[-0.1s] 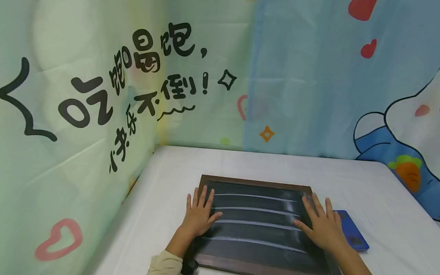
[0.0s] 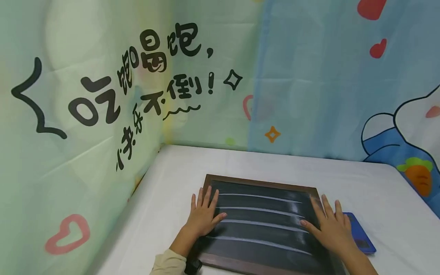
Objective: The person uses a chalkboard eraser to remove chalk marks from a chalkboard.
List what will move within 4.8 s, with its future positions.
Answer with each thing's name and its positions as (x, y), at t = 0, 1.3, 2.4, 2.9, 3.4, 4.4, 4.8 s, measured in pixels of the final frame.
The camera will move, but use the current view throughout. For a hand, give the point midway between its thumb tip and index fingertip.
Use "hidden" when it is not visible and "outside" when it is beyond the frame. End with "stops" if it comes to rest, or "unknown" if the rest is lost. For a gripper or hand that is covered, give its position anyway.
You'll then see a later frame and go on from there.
blue chalkboard eraser: (358, 234) (339, 214) (303, 202) (285, 198) (261, 195) (226, 191) (218, 191)
right hand: (317, 203) (344, 207) (310, 199) (292, 196) (268, 191) (236, 187) (228, 189)

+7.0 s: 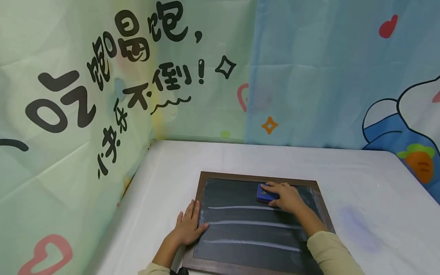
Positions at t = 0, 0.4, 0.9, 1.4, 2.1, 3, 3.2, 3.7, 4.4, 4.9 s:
blue chalkboard eraser: (269, 193) (284, 195) (292, 197) (293, 201) (296, 210) (296, 209) (288, 209) (270, 207) (248, 205) (234, 206)
right hand: (276, 190) (291, 192) (298, 194) (300, 197) (303, 207) (300, 205) (293, 204) (277, 203) (257, 201) (243, 201)

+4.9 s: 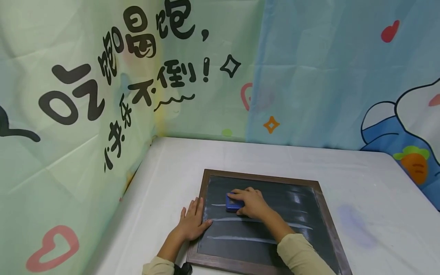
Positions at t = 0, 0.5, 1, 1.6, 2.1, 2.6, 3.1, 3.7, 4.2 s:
blue chalkboard eraser: (236, 203) (218, 203) (216, 205) (227, 204) (257, 203) (279, 204) (297, 210) (299, 216) (301, 223)
right hand: (245, 198) (228, 199) (228, 201) (238, 200) (267, 199) (287, 201) (304, 205) (306, 211) (306, 219)

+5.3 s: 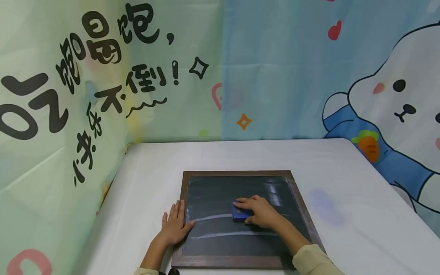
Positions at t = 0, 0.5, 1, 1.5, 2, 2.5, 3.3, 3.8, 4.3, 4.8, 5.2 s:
blue chalkboard eraser: (243, 212) (222, 213) (205, 213) (196, 213) (196, 213) (212, 214) (263, 212) (278, 212) (277, 212) (281, 225) (276, 224)
right hand: (253, 207) (232, 208) (215, 207) (207, 207) (209, 207) (223, 208) (271, 207) (284, 208) (283, 208) (285, 221) (278, 220)

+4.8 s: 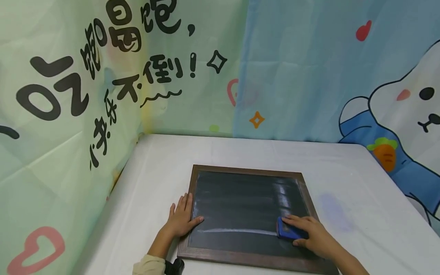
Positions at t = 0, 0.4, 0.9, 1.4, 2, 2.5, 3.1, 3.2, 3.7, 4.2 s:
blue chalkboard eraser: (291, 228) (286, 227) (248, 227) (212, 229) (205, 230) (225, 230) (276, 233) (285, 234) (310, 236) (355, 219)
right hand: (296, 224) (288, 223) (254, 222) (222, 225) (217, 226) (237, 225) (283, 228) (292, 230) (316, 234) (357, 217)

